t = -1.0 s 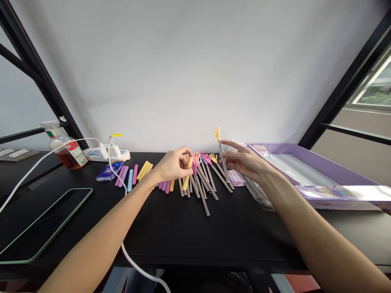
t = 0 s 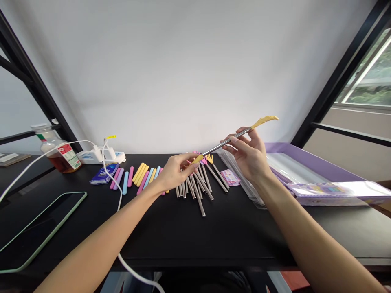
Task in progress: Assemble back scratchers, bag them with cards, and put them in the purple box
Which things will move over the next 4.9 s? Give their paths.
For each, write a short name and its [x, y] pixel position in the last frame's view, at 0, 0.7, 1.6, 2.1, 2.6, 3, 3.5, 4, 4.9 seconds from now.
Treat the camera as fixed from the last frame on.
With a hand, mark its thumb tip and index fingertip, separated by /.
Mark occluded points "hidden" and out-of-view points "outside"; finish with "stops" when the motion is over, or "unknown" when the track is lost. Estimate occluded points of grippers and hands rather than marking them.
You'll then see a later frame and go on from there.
yellow-claw telescopic back scratcher: [241, 133] [226, 149] [215, 168] [209, 160] [222, 149] [232, 149] [227, 149] [233, 148] [229, 145]
yellow handle grip: [195, 162] [194, 162] [198, 168] hidden hidden hidden hidden hidden [174, 153]
left hand: [202, 163]/[203, 158] [202, 164]/[206, 159] [201, 169]/[197, 171] [199, 165]/[198, 161] [188, 162]/[186, 165] [173, 163]/[167, 169] [168, 170]/[166, 174] [170, 168]/[169, 173] [177, 156]/[173, 159]
right hand: [230, 138]/[239, 134] [209, 159]/[213, 152] [218, 148]/[235, 164] [206, 157]/[211, 163] [245, 130]/[245, 141] [274, 132]/[267, 138] [263, 127]/[251, 140] [257, 127]/[246, 140] [271, 128]/[268, 139]

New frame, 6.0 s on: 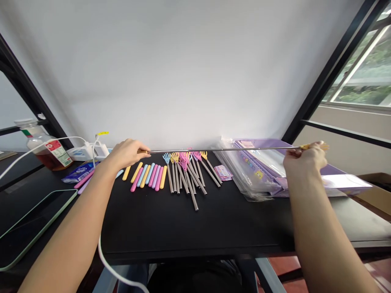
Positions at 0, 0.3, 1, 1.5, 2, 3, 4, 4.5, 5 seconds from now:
yellow-claw telescopic back scratcher: [238, 150] [230, 142] [212, 146] [230, 144] [208, 151] [215, 160] [201, 124] [214, 148] [216, 141]
yellow handle grip: [143, 151] hidden hidden hidden hidden [195, 166] [183, 157] [195, 160] [199, 167]
clear plastic bag: hidden hidden hidden hidden hidden hidden [215, 183] [179, 192] [174, 180]
left hand: [150, 155]/[150, 155] [161, 153]/[162, 156] [174, 157]/[173, 160] [159, 150]/[162, 150] [194, 159]/[189, 162] [197, 167]/[193, 175] [189, 148]/[194, 159] [198, 157]/[206, 165] [179, 151]/[184, 147]
right hand: [305, 128]/[305, 141] [285, 126]/[283, 139] [237, 131]/[242, 144] [297, 130]/[295, 141] [210, 142]/[215, 161] [234, 162]/[235, 155] [198, 166]/[197, 169] [192, 164]/[188, 163] [206, 146]/[202, 157]

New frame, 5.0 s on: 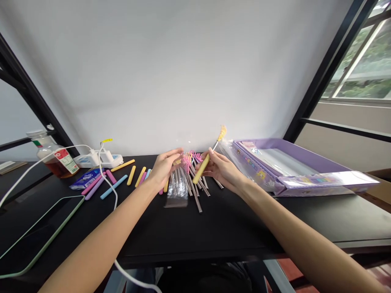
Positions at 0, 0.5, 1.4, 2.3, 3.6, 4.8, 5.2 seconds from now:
yellow-claw telescopic back scratcher: [217, 142] [194, 146] [194, 167] [192, 159] [186, 150] [162, 147] [171, 147]
yellow handle grip: [201, 169] [213, 167] [213, 169] [211, 163] [204, 162] [192, 161] [197, 171]
clear plastic bag: [178, 183] [182, 173] [167, 160] [168, 159] [180, 146] [168, 149] [178, 153]
left hand: [181, 154]/[186, 149] [184, 155]/[183, 148] [178, 155]/[176, 142] [176, 152]/[179, 142] [187, 150]/[189, 139] [184, 149]/[187, 150] [194, 158]/[196, 156]
right hand: [207, 148]/[204, 159] [204, 153]/[200, 164] [210, 169]/[211, 171] [208, 165]/[208, 165] [203, 163]/[209, 165] [204, 170]/[210, 163] [206, 178]/[208, 170]

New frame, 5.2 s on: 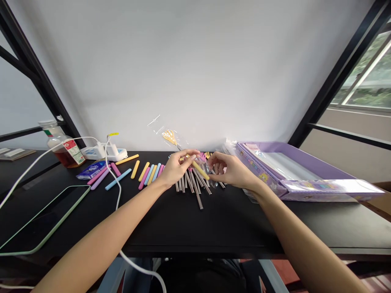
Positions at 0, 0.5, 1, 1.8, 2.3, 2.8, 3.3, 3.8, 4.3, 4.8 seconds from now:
yellow-claw telescopic back scratcher: [176, 144] [171, 143] [173, 146] [179, 145] [187, 168] [196, 182] [198, 187] [200, 189] [201, 190] [202, 193]
yellow handle grip: [200, 169] [197, 166] [192, 162] [196, 168] [204, 200] [212, 221] [214, 226] [217, 231] [218, 236] [219, 240]
clear plastic bag: [183, 151] [183, 153] [192, 163] [187, 155] [203, 193] [211, 213] [213, 218] [217, 224] [218, 226] [219, 230]
small pink-purple printed card: hidden hidden hidden hidden hidden [226, 172] [227, 171] [218, 157] [205, 159] [199, 157]
small pink card with white back: hidden hidden hidden hidden hidden hidden hidden [213, 172] [208, 179] [208, 179]
left hand: [198, 156]/[200, 154] [199, 159]/[199, 155] [193, 155]/[193, 149] [204, 172]/[204, 156] [195, 160]/[195, 154] [202, 179]/[201, 163] [191, 163]/[193, 161] [196, 156]/[196, 159] [194, 153]/[196, 161] [194, 151]/[197, 161]
right hand: [209, 177]/[211, 169] [203, 176]/[216, 164] [212, 174]/[203, 158] [204, 175]/[214, 176] [211, 168]/[225, 177] [222, 170]/[229, 167] [225, 170]/[229, 164] [217, 158]/[224, 157] [211, 159]/[205, 157] [208, 158]/[200, 159]

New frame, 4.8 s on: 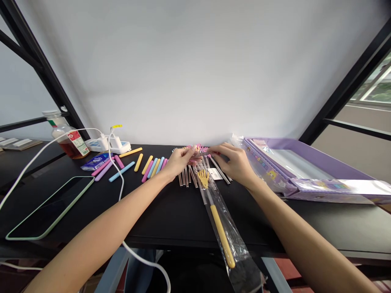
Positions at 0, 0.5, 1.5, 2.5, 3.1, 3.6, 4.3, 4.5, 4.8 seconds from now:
yellow-claw telescopic back scratcher: [206, 188] [207, 188] [207, 188] [206, 195] [204, 182] [202, 162] [194, 155] [196, 157] [217, 141]
yellow handle grip: [222, 235] [222, 236] [223, 237] [226, 247] [219, 227] [224, 196] [218, 183] [220, 185] [239, 170]
clear plastic bag: [222, 225] [222, 226] [223, 227] [224, 233] [219, 217] [218, 185] [212, 174] [213, 176] [229, 158]
small pink-purple printed card: [205, 151] [203, 154] [200, 157] [197, 165] [198, 152] [189, 137] [180, 133] [181, 134] [203, 118]
right hand: [214, 152]/[205, 153] [213, 152]/[205, 152] [206, 159]/[197, 154] [202, 179]/[217, 170] [204, 177]/[221, 169] [204, 177]/[222, 168] [207, 177]/[221, 167] [206, 174]/[207, 162] [223, 155]/[222, 147]

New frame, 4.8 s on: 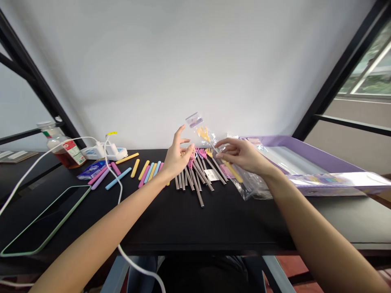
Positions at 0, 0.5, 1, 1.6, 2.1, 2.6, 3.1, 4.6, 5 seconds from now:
yellow-claw telescopic back scratcher: [210, 143] [274, 127] [263, 149] stops
yellow handle grip: [233, 170] [287, 155] [282, 166] [274, 160] stops
clear plastic bag: [222, 159] [279, 137] [271, 156] [267, 154] stops
small pink-purple printed card: [195, 121] [268, 105] [252, 137] stops
small pink card with white back: [211, 175] [211, 175] [211, 175] [209, 174] [224, 164] [230, 170] [227, 171] hidden hidden
second yellow-claw back scratcher: hidden hidden hidden [216, 163] [216, 163] [216, 163] [213, 162] [190, 161] [178, 164]
left hand: [195, 146]/[188, 129] [263, 166]/[265, 159] [256, 156]/[259, 154] [199, 168]/[191, 170] [208, 216]/[211, 182] [220, 196]/[222, 176] [221, 187]/[219, 177] [170, 162]/[174, 160] [124, 179]/[131, 165]
right hand: [216, 156]/[216, 148] [276, 141]/[277, 130] [270, 149]/[268, 146] [214, 181]/[210, 173] [227, 162]/[218, 158] [235, 166]/[229, 160] [225, 165]/[228, 160] [193, 165]/[193, 159] [179, 167]/[180, 160]

